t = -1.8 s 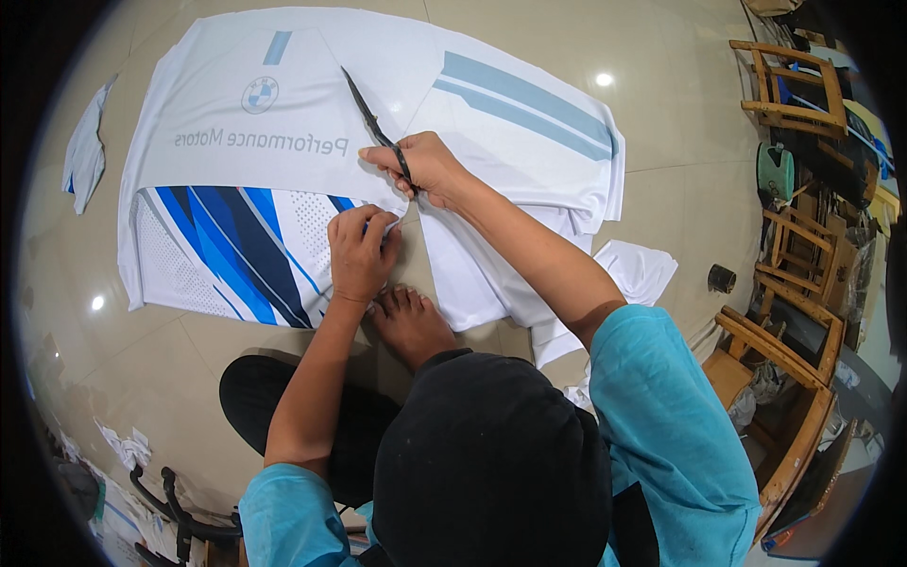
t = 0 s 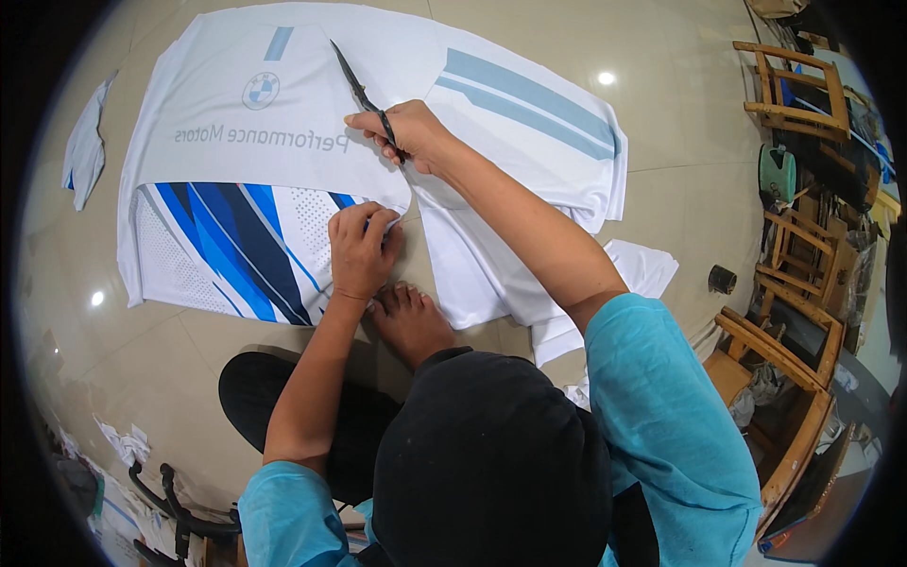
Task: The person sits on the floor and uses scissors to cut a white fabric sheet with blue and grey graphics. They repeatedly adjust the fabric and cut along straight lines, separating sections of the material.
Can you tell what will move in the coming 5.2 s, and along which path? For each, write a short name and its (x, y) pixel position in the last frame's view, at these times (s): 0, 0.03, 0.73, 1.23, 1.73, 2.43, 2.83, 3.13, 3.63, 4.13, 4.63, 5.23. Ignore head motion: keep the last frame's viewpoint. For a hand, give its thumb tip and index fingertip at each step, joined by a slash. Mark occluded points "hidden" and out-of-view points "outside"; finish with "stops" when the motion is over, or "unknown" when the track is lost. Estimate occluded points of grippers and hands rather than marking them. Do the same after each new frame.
black scissors: (364, 101) (364, 100) (358, 86) (357, 89) (350, 73) (349, 70) (349, 70) (346, 66) (341, 55) (344, 27) (487, 61) (630, 187)
white fabric with blue graphics and BMW logo: (255, 164) (255, 164) (255, 162) (255, 160) (255, 160) (254, 160) (254, 160) (253, 161) (253, 162) (254, 161) (255, 164) (292, 206)
white fabric piece with grey stripes: (520, 160) (520, 160) (520, 160) (520, 160) (520, 160) (520, 160) (520, 160) (520, 160) (520, 160) (520, 160) (502, 175) (566, 231)
right hand: (347, 123)/(373, 137) (347, 124)/(374, 138) (341, 108)/(364, 123) (339, 114)/(367, 123) (331, 96)/(354, 108) (329, 94)/(351, 105) (327, 93)/(352, 103) (326, 88)/(349, 99) (318, 78)/(339, 87) (320, 43)/(338, 56) (481, 90)/(511, 88) (609, 204)/(621, 206)

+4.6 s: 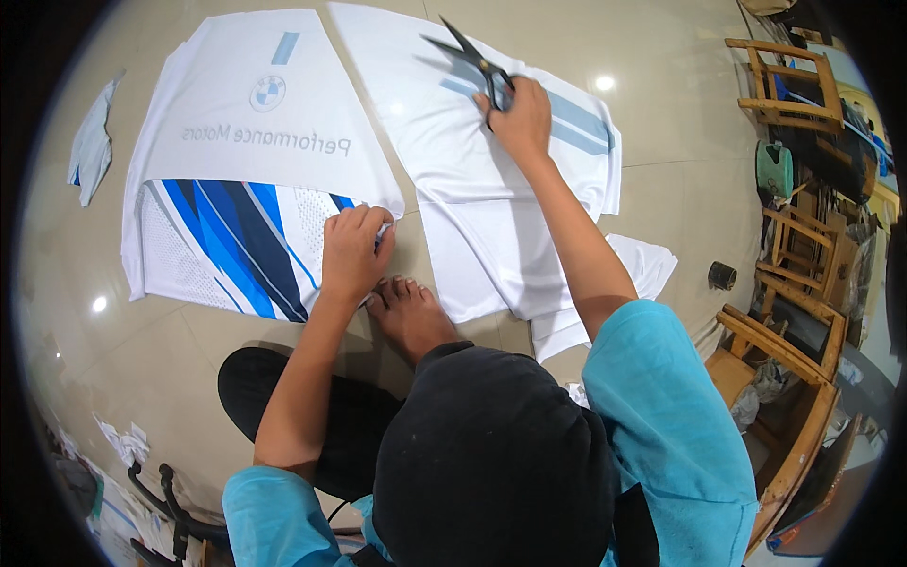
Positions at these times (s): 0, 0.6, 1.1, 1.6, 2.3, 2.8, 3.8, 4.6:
black scissors: (483, 67) (627, 189) (339, 25) (393, 54) (471, 108) (461, 216) (449, 243) (442, 235)
white fabric with blue graphics and BMW logo: (259, 164) (295, 205) (298, 214) (305, 191) (293, 166) (263, 192) stops
white fabric piece with grey stripes: (496, 170) (564, 232) (573, 235) stops
left hand: (390, 231)/(386, 225) (417, 341)/(416, 330) (206, 239)/(182, 234) (137, 201)/(126, 191) (233, 259)/(201, 223) (235, 258)/(222, 241) (387, 222)/(385, 216) (389, 223)/(386, 218)
right hand: (477, 95)/(507, 92) (606, 206)/(619, 208) (338, 61)/(368, 43) outside (449, 138)/(471, 137) (448, 243)/(470, 264) (444, 269)/(466, 283) (438, 264)/(465, 279)

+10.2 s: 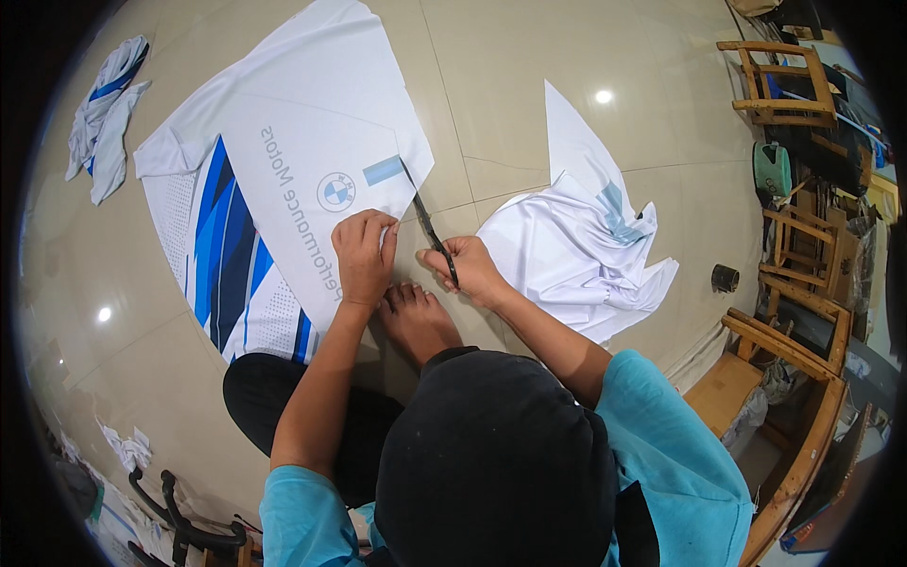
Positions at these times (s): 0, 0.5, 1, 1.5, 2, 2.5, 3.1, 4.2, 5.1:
black scissors: (427, 224) (421, 224) (417, 223) (414, 218) (414, 215) (412, 209) (411, 204) (428, 193) (313, 64)
right hand: (421, 254)/(440, 269) (414, 253)/(433, 270) (408, 251)/(426, 267) (404, 245)/(421, 261) (401, 238)/(419, 255) (400, 235)/(416, 250) (398, 230)/(413, 243) (420, 220)/(435, 236) (335, 88)/(354, 64)

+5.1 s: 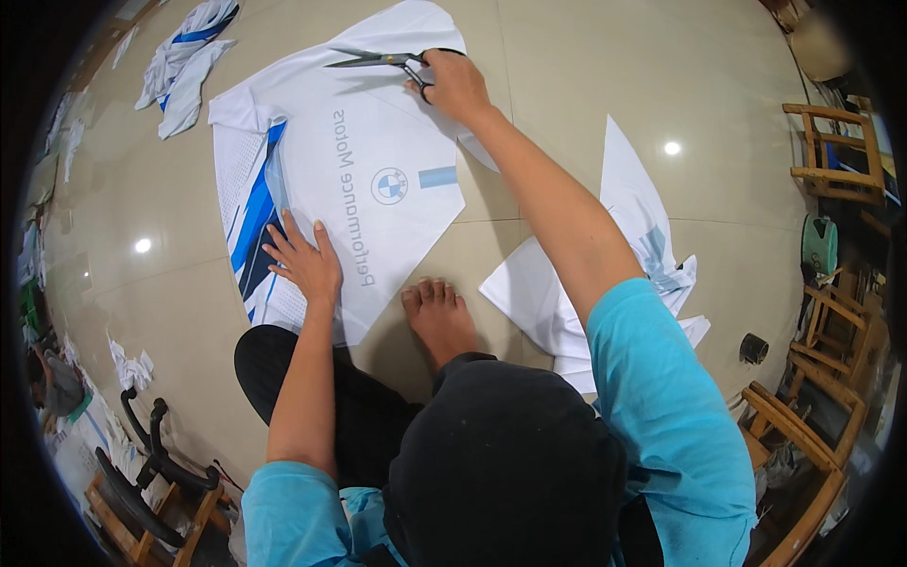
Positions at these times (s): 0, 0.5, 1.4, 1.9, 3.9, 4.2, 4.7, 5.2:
black scissors: (393, 60) (491, 122) (530, 71) (495, 230) (463, 278) (463, 278) (463, 280) (460, 268)
white fabric with blue graphics and BMW logo: (333, 184) (346, 179) (360, 188) (356, 181) stops
left hand: (319, 225)/(283, 211) (307, 206)/(282, 172) (291, 71)/(276, 71) (429, 258)/(425, 242) stops
right hand: (409, 86)/(431, 68) (488, 154)/(515, 147) (520, 95)/(549, 89) (485, 254)/(508, 249) (454, 304)/(471, 327) (455, 303)/(470, 326) (454, 306)/(473, 328) (450, 292)/(470, 315)

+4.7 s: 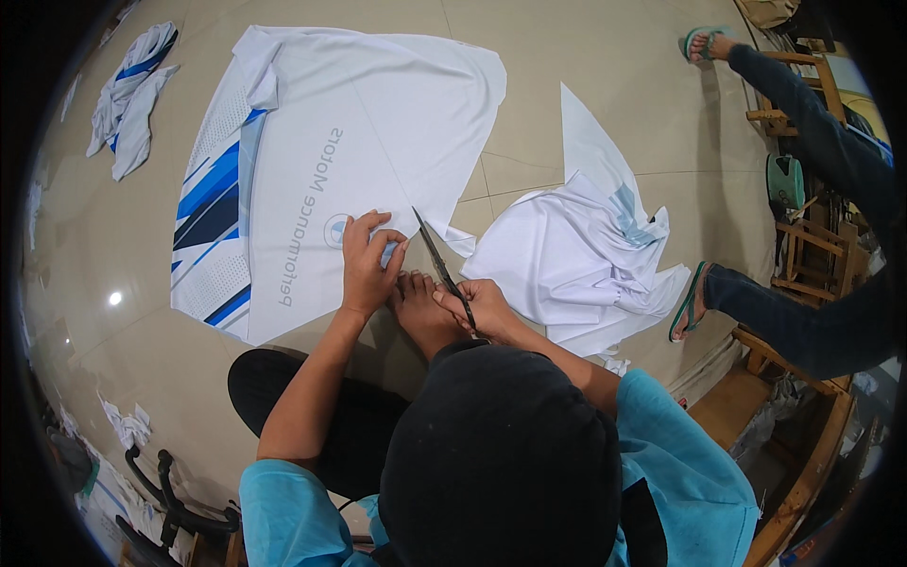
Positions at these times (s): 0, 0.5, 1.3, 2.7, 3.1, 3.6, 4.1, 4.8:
black scissors: (441, 266) (436, 255) (435, 250) (431, 241) (427, 231) (425, 229) (421, 219) (413, 204)
right hand: (437, 294)/(459, 313) (431, 280)/(454, 300) (431, 282)/(452, 300) (428, 272)/(446, 288) (421, 262)/(439, 276) (418, 259)/(437, 275) (413, 247)/(433, 263) (407, 232)/(423, 246)

